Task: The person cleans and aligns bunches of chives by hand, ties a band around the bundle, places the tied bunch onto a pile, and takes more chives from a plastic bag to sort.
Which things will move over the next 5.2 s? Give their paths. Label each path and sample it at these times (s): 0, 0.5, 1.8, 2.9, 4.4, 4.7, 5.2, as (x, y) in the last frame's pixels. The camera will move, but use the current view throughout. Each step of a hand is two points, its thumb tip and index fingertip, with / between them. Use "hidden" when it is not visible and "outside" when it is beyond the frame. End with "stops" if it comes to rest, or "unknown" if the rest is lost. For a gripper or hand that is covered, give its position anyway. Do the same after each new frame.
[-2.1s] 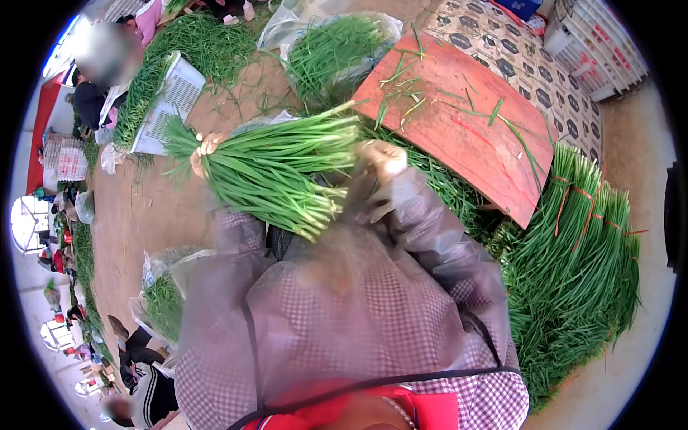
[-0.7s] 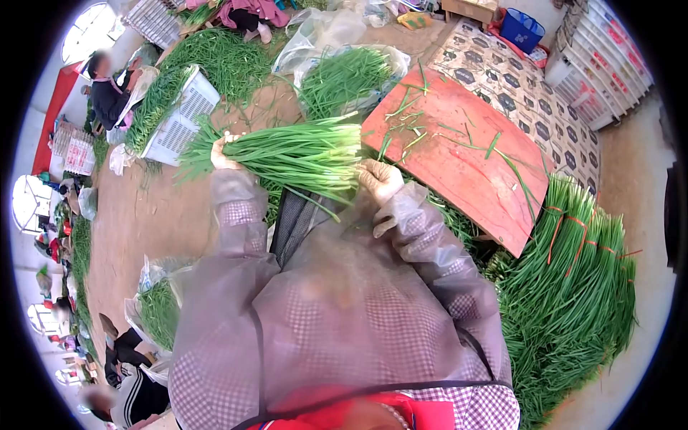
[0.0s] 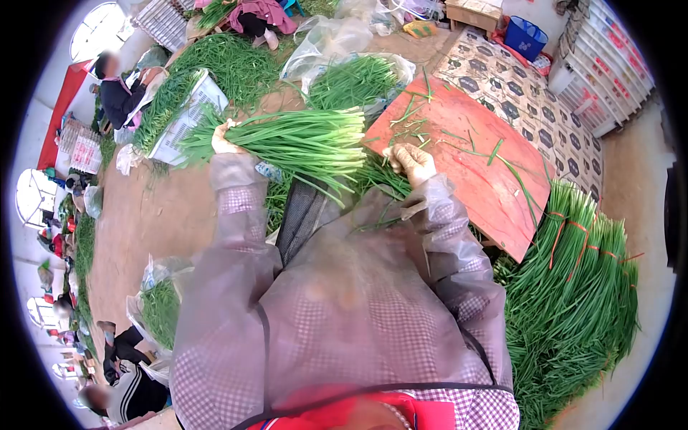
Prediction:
bunch of green chives: (288, 140) (287, 126) (301, 98) (291, 105) (279, 139) (273, 134) (285, 129)
left hand: (224, 124)/(229, 122) (221, 107)/(227, 106) (229, 83)/(234, 79) (215, 98)/(222, 96) (203, 123)/(208, 111) (201, 125)/(204, 120) (216, 108)/(217, 111)
right hand: (392, 154)/(387, 153) (366, 150)/(365, 150) (394, 188)/(388, 190) (392, 190)/(389, 197) (340, 192)/(337, 179) (419, 198)/(420, 189) (341, 180)/(325, 175)

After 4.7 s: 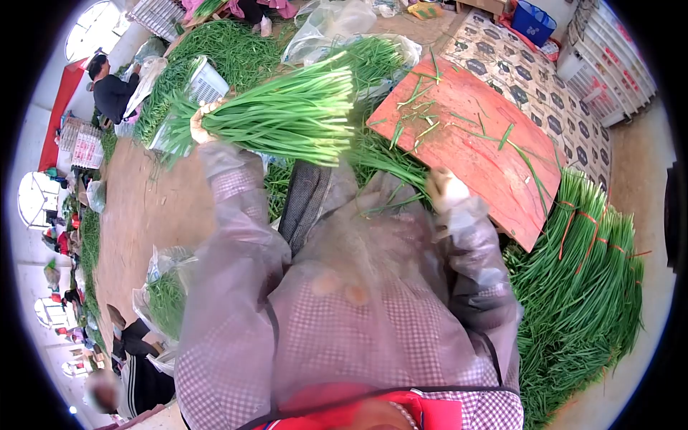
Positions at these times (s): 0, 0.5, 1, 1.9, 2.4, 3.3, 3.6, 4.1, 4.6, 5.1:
bunch of green chives: (274, 118) (286, 113) (309, 201) (315, 205) (322, 201) (318, 201) (325, 204) (328, 204) (323, 203) (320, 202)
left hand: (198, 112)/(200, 107) (211, 94)/(213, 97) (272, 251)/(288, 229) (290, 163)/(288, 133) (305, 192)/(335, 187) (298, 186)/(327, 184) (301, 186)/(324, 187) (305, 192)/(330, 190) (334, 212)/(348, 185) (318, 178)/(329, 160)
right hand: (429, 184)/(429, 174) (346, 165)/(329, 159) (400, 160)/(367, 154) (368, 151)/(352, 137) (352, 161)/(344, 133) (361, 152)/(350, 140) (363, 145)/(355, 139) (397, 186)/(392, 152) (331, 157)/(335, 122) (338, 157)/(336, 123)

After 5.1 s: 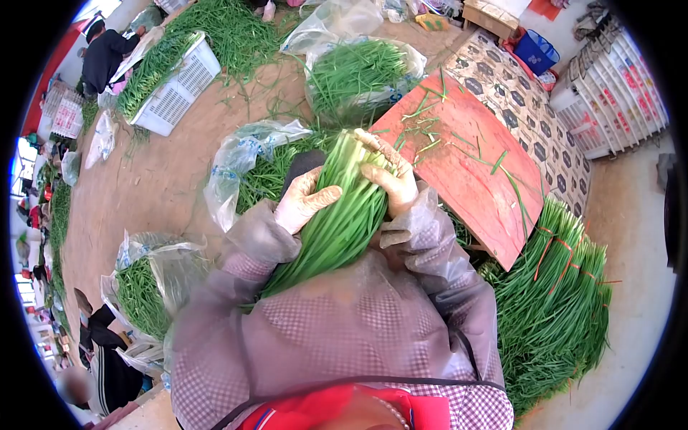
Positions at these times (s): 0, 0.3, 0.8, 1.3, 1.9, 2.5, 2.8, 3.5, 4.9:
bunch of green chives: (337, 215) (340, 220) (338, 221) (334, 224) (332, 225) (320, 230) (329, 227) (331, 228) (325, 236)
left hand: (339, 190)/(347, 170) (349, 194)/(351, 173) (333, 177)/(343, 168) (336, 172)/(340, 163) (321, 160)/(322, 158) (211, 132)/(208, 128) (341, 176)/(335, 165) (338, 172)/(337, 180) (326, 155)/(307, 109)
right hand: (364, 172)/(362, 134) (354, 170)/(357, 146) (360, 170)/(362, 145) (356, 171)/(353, 156) (363, 168)/(360, 157) (366, 173)/(365, 161) (362, 173)/(359, 159) (356, 177)/(352, 164) (361, 181)/(359, 171)

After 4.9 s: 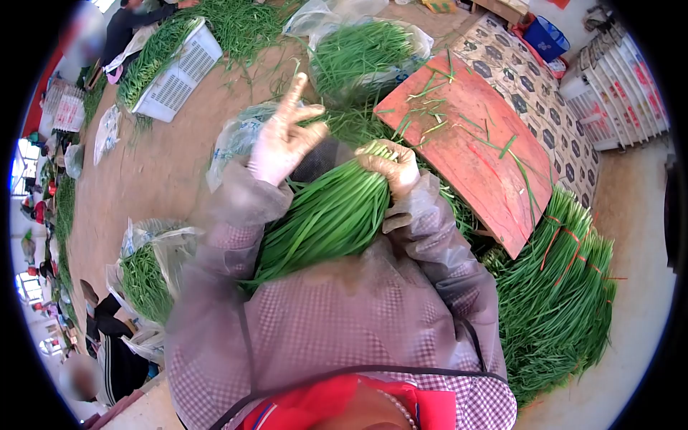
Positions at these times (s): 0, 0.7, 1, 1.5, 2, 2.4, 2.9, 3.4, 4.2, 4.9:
bunch of green chives: (326, 218) (356, 192) (427, 119) (444, 38) (425, 37) (421, 42) (438, 28) (360, 92) (354, 104) (353, 125)
left hand: (325, 134)/(305, 88) (341, 209)/(359, 153) (319, 194)/(333, 175) (258, 134)/(263, 104) (271, 84)/(298, 91) (303, 80)/(314, 95) (272, 62)/(293, 63) (308, 127)/(332, 127) (325, 182)/(361, 174) (327, 210)/(364, 196)
right hand: (363, 161)/(361, 151) (433, 95)/(431, 93) (546, 32)/(544, 32) outside outside outside outside (308, 194)/(303, 182) (299, 259)/(288, 251) (399, 69)/(403, 44)

